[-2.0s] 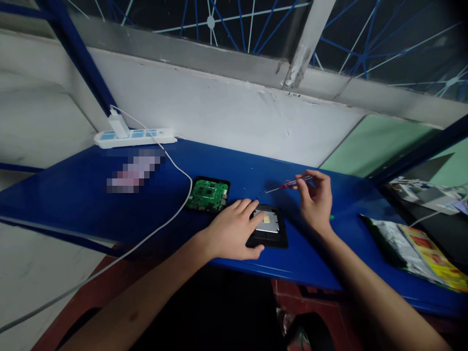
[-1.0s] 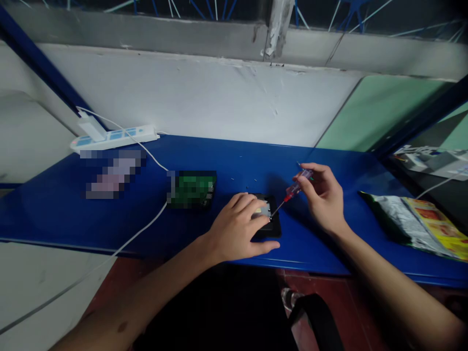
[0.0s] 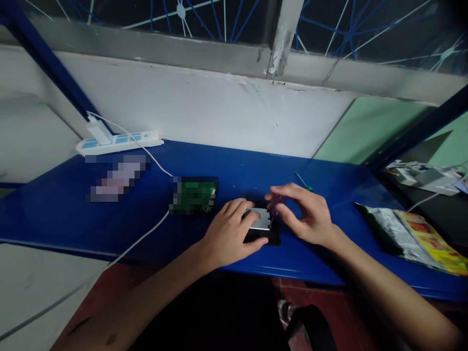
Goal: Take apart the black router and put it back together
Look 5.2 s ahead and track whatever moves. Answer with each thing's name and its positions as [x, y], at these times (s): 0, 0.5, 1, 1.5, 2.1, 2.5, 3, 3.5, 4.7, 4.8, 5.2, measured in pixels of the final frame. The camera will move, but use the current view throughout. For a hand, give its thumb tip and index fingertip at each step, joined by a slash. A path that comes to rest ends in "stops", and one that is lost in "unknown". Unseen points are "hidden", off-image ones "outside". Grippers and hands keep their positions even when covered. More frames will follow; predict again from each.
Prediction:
red and clear screwdriver: [273, 203] [283, 207] [285, 204] [287, 210] [283, 210] [283, 204] [283, 207] [285, 210] [284, 211] [284, 211] [285, 207]
left hand: [265, 240]/[261, 218] [265, 250]/[253, 204] [264, 249]/[254, 206] [264, 249]/[252, 205] [265, 248]/[252, 206] stops
right hand: [279, 209]/[273, 190] [295, 206]/[288, 192] [297, 200]/[292, 186] [286, 210]/[291, 195] [284, 208]/[288, 189] [292, 205]/[290, 181] [293, 205]/[290, 184] [284, 207]/[288, 188] [284, 205]/[290, 186] [285, 206]/[289, 189] [301, 205]/[294, 179]

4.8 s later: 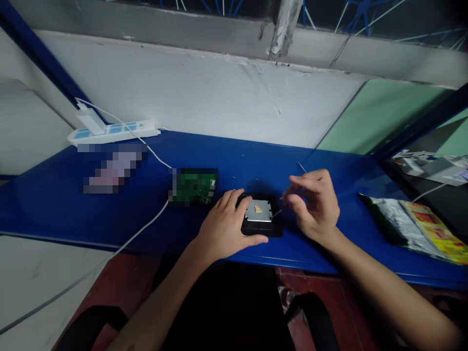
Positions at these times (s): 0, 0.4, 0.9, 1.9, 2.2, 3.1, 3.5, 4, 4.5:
right hand: [288, 197]/[293, 178] [305, 195]/[299, 167] [287, 199]/[299, 181] [296, 197]/[294, 179] [288, 201]/[294, 185] [296, 195]/[293, 174] [298, 197]/[292, 176] [287, 203]/[292, 185] [290, 198]/[297, 173]

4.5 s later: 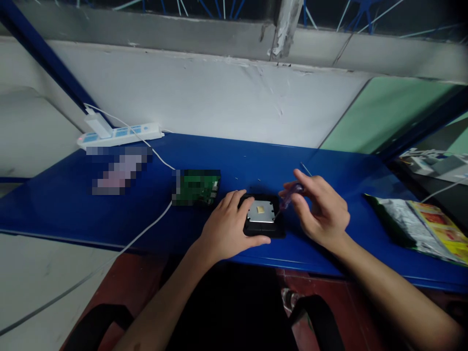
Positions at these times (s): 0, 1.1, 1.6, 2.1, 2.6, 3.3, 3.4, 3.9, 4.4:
red and clear screwdriver: [287, 199] [286, 199] [282, 179] [277, 179] [276, 189] [271, 192] stops
left hand: [268, 240]/[255, 201] [267, 239]/[255, 201] [264, 241]/[250, 199] [262, 238]/[247, 199] [259, 237]/[248, 207] [256, 231]/[245, 208] [256, 232]/[245, 209] [256, 232]/[246, 213] [258, 234]/[247, 215]
right hand: [292, 199]/[298, 173] [285, 202]/[290, 183] [285, 182]/[293, 172] [283, 182]/[293, 172] [289, 181]/[296, 169] [283, 185]/[290, 176] stops

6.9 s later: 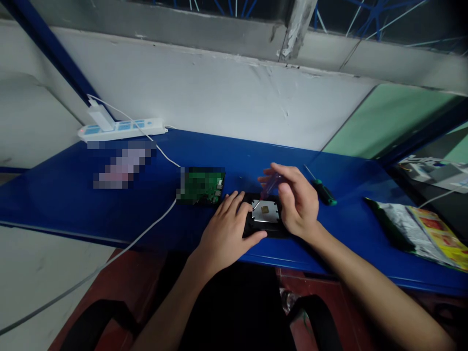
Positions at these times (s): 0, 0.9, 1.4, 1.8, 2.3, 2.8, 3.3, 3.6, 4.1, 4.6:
right hand: [278, 188]/[272, 167] [279, 189]/[275, 159] [276, 191]/[271, 166] [269, 194]/[267, 171] [271, 190]/[272, 163] [272, 190]/[272, 163] [273, 193]/[267, 167] [275, 190]/[272, 162] [275, 190]/[272, 162] [269, 196]/[267, 172]

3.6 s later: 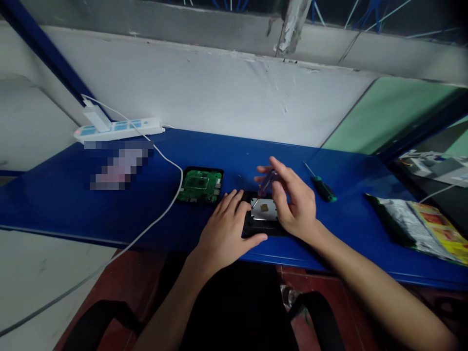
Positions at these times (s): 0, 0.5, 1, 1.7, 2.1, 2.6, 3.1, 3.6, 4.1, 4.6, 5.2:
red and clear screwdriver: [265, 188] [265, 188] [263, 190] [263, 189] [264, 188] [263, 189] [263, 189] [264, 186] [265, 188] [292, 167] [292, 167]
right hand: [274, 187]/[270, 159] [273, 188]/[270, 159] [268, 194]/[265, 170] [266, 194]/[265, 168] [262, 194]/[262, 170] [270, 192]/[265, 165] [265, 193]/[265, 168] [263, 189]/[260, 168] [263, 195]/[263, 170] [288, 155]/[290, 145] [285, 156]/[293, 147]

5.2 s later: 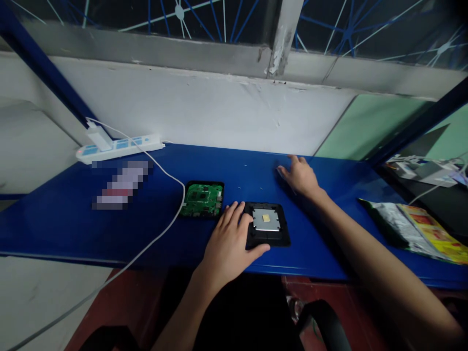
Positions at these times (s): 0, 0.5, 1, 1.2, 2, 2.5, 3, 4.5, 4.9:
black router cover with metal plate: [267, 223] [278, 225] [310, 223] stops
black router base with green circuit board: [203, 199] [203, 199] [203, 199] [203, 199] [216, 213] [259, 208] [258, 206] stops
left hand: [265, 246]/[253, 224] [277, 248]/[261, 227] [311, 244]/[292, 221] [288, 237]/[273, 211] [224, 242]/[224, 190] [272, 237]/[262, 187] [254, 234]/[253, 183] [251, 236]/[251, 184] [253, 232]/[253, 175]
right hand: [282, 167]/[289, 157] [321, 171]/[322, 165] [323, 171]/[322, 166] [322, 171]/[321, 167] [320, 172]/[318, 169] [319, 173]/[316, 169] [278, 217]/[276, 191] [278, 218]/[272, 183] [279, 215]/[276, 180]

